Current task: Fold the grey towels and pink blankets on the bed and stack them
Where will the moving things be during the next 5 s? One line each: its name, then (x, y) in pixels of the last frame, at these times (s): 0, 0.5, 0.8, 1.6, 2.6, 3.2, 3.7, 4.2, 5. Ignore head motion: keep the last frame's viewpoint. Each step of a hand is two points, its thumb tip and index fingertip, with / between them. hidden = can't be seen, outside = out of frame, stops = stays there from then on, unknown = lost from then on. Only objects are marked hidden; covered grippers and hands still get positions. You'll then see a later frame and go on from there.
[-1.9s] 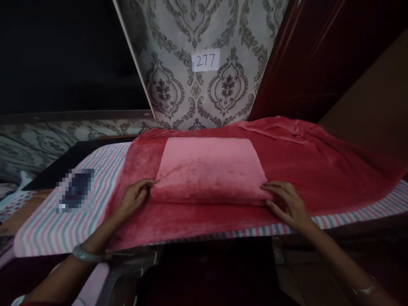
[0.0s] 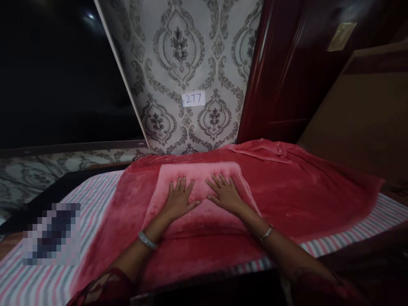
left hand: (199, 201)/(192, 182) (216, 246)/(223, 214) (217, 245)/(223, 215) (182, 177)/(176, 168) (189, 205)/(185, 187) (185, 212)/(182, 195) (173, 212)/(170, 197) (181, 168)/(177, 159) (180, 171)/(172, 165)
right hand: (208, 197)/(206, 181) (226, 199)/(226, 183) (225, 201)/(226, 185) (215, 175)/(219, 166) (209, 208)/(208, 190) (216, 213)/(214, 195) (230, 213)/(229, 197) (218, 165)/(220, 159) (219, 169)/(222, 164)

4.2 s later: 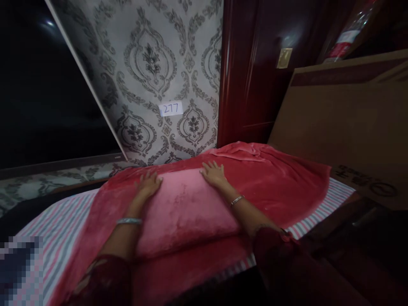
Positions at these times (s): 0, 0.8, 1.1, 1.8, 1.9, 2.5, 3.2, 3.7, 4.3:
left hand: (164, 179)/(159, 170) (163, 183)/(154, 177) (183, 189)/(179, 178) (181, 192)/(178, 182) (174, 195)/(169, 185) (171, 206)/(170, 193) (190, 245)/(189, 219) (165, 248)/(162, 225) (139, 224)/(136, 216)
right hand: (201, 172)/(203, 166) (203, 175)/(206, 170) (188, 182)/(186, 174) (194, 185)/(193, 176) (204, 184)/(204, 175) (207, 194)/(203, 184) (199, 230)/(193, 214) (221, 226)/(214, 212) (236, 203)/(237, 193)

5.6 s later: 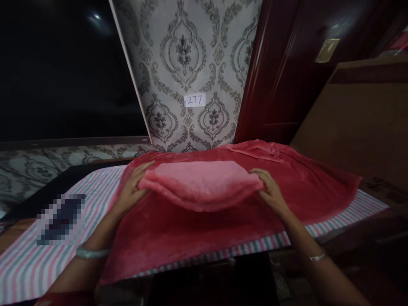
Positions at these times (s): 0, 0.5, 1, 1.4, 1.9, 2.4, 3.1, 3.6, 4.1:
folded pink blanket: (201, 183) (198, 194) (197, 199) stops
left hand: (153, 183)/(155, 172) (158, 155)/(158, 162) (167, 170)/(163, 164) (182, 184)/(179, 173) (183, 186)/(180, 175) (190, 193)/(188, 177) (199, 208)/(197, 191) (175, 214)/(172, 199) (170, 213)/(168, 201)
right hand: (253, 185)/(249, 176) (234, 155)/(233, 163) (225, 167)/(227, 160) (210, 183)/(212, 171) (210, 185)/(211, 173) (204, 193)/(204, 177) (201, 205)/(201, 189) (230, 211)/(229, 196) (236, 210)/(234, 196)

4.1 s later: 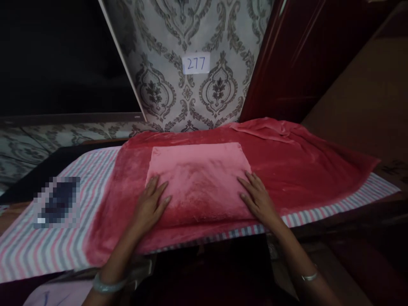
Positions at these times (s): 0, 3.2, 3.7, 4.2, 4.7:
folded pink blanket: (199, 182) (199, 183) (204, 176) (202, 179) (217, 171)
left hand: (169, 198)/(167, 185) (174, 183)/(170, 178) (170, 154)/(172, 155) (179, 164)/(166, 151) (202, 136)/(195, 119)
right hand: (240, 194)/(237, 179) (211, 146)/(213, 143) (233, 156)/(231, 154) (233, 168)/(227, 153) (283, 158)/(278, 132)

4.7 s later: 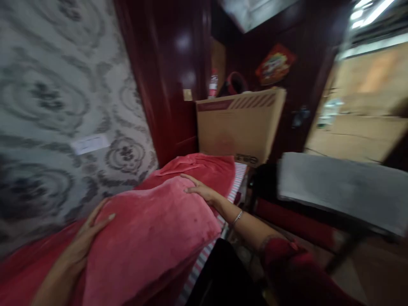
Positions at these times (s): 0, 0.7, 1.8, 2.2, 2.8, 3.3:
folded pink blanket: (150, 234) (346, 164) (349, 168) (347, 168) (339, 173) (339, 173)
left hand: (121, 211)/(109, 197) (299, 137)/(285, 129) (304, 139)/(299, 133) (302, 139)/(296, 134) (345, 159)/(331, 142) (340, 156)/(330, 138)
right hand: (185, 192)/(180, 175) (404, 146)/outside outside outside (344, 154)/(338, 142) (345, 154)/(340, 142)

